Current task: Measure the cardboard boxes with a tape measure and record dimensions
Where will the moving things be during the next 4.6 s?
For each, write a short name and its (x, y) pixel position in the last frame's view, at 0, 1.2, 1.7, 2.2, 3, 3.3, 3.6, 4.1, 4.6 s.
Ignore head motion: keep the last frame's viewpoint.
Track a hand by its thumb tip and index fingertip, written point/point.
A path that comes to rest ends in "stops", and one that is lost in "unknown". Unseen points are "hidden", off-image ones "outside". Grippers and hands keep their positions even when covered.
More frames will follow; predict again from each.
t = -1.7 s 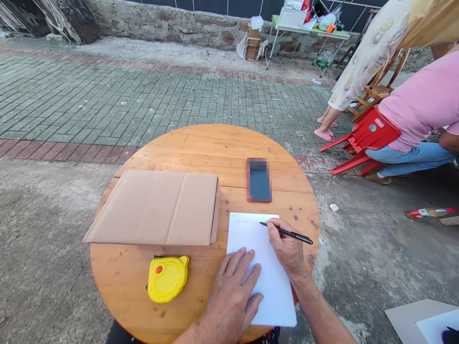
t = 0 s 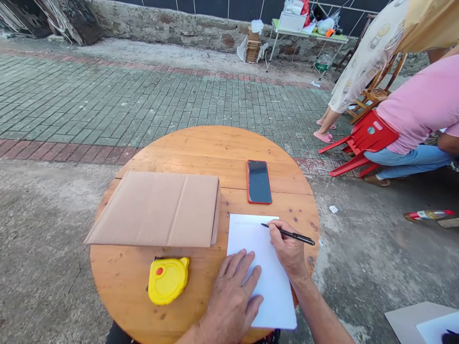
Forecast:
black pen: (289, 234) (292, 233) (298, 235) (278, 257) (268, 267) (272, 258) (267, 261) outside outside
left hand: (261, 293)/(262, 271) (260, 293)/(261, 271) (261, 293)/(262, 270) (262, 297)/(262, 272) (265, 294)/(263, 268) outside/(242, 322) outside (80, 254)/(95, 225) (85, 286)/(107, 249)
right hand: (272, 224)/(267, 227) (275, 224)/(271, 227) (280, 222)/(275, 222) (284, 244)/(268, 232) (268, 247)/(268, 233) (273, 242)/(271, 228) (268, 241)/(274, 229) (223, 257)/(227, 234) (213, 285)/(219, 257)

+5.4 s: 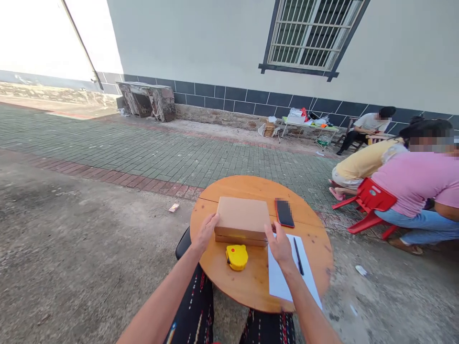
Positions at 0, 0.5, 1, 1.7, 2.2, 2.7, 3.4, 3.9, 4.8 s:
brown cardboard box: (242, 220) (244, 214) (246, 210) (243, 216) stops
yellow tape measure: (237, 256) (237, 256) (237, 256) (236, 259) (240, 270) (248, 284) (273, 278) (290, 202) (281, 195)
right hand: (268, 228)/(270, 224) (264, 245)/(264, 232) (267, 230)/(270, 220) (231, 267)/(235, 247) (242, 287)/(234, 256) (242, 305)/(246, 268) (276, 292)/(271, 273) (289, 209)/(290, 198) (282, 200)/(278, 193)

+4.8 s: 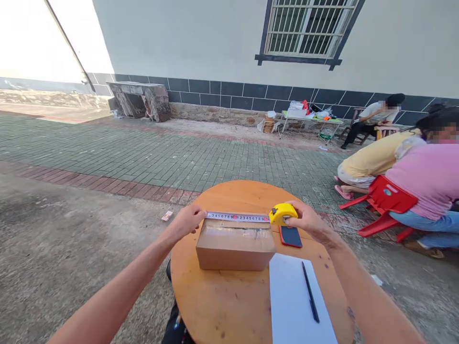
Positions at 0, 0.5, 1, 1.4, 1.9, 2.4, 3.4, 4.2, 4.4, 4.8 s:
yellow tape measure: (283, 213) (283, 215) (283, 215) (283, 216) (281, 215) (281, 215) (296, 328) (277, 309) (275, 311) (271, 313)
left hand: (207, 214)/(200, 220) (209, 213)/(202, 223) (210, 214)/(201, 224) (209, 216)/(200, 223) (209, 216)/(200, 223) (210, 214)/(200, 223) (260, 211)/(253, 212) (262, 212)/(255, 212) (264, 213)/(256, 213) (263, 216)/(260, 216)
right hand: (285, 221)/(279, 210) (284, 224)/(279, 211) (284, 224)/(277, 210) (283, 225)/(278, 210) (281, 224)/(276, 211) (281, 223)/(277, 210) (279, 327)/(300, 313) (262, 307)/(283, 290) (260, 307)/(279, 279) (259, 313)/(275, 277)

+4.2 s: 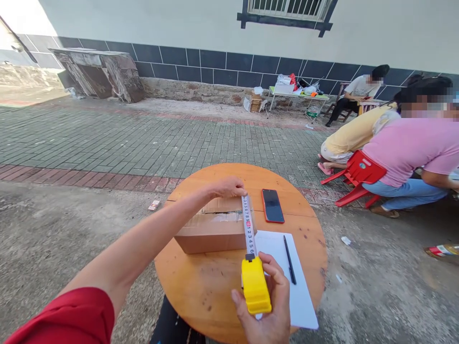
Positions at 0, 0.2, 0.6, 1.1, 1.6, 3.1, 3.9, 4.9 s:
yellow tape measure: (255, 284) (253, 285) (251, 287) (260, 284) (261, 282) (252, 304) (263, 258) (231, 275)
left hand: (244, 194)/(236, 194) (246, 195)/(238, 196) (246, 197)/(242, 198) (245, 197)/(239, 201) (244, 197)/(240, 202) (170, 285)/(174, 281) (183, 255)/(178, 268) (209, 202)/(211, 204)
right hand: (240, 284)/(261, 267) (239, 284)/(258, 256) (239, 289)/(254, 255) (243, 284)/(256, 255) (246, 285)/(259, 251) (254, 314)/(243, 288) (260, 263)/(249, 243) (220, 278)/(235, 248)

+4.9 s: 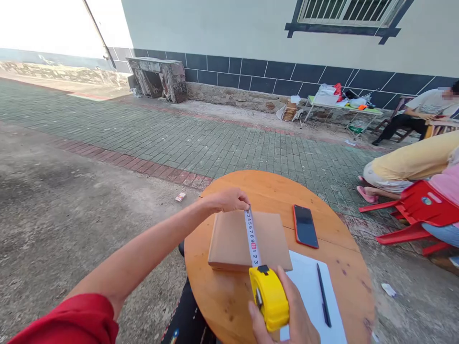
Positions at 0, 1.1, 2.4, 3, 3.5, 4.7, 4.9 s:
yellow tape measure: (269, 296) (263, 296) (279, 313) (258, 343) outside (249, 298) (249, 298)
left hand: (247, 210)/(248, 212) (250, 213)/(250, 216) (246, 206)/(248, 211) outside/(238, 311) outside (217, 291)/(208, 261) (220, 277)/(216, 251)
right hand: (257, 296)/(276, 268) (246, 291)/(264, 269) (266, 308)/(282, 276) outside/(259, 328) outside (290, 291)/(293, 268) (276, 281)/(280, 256)

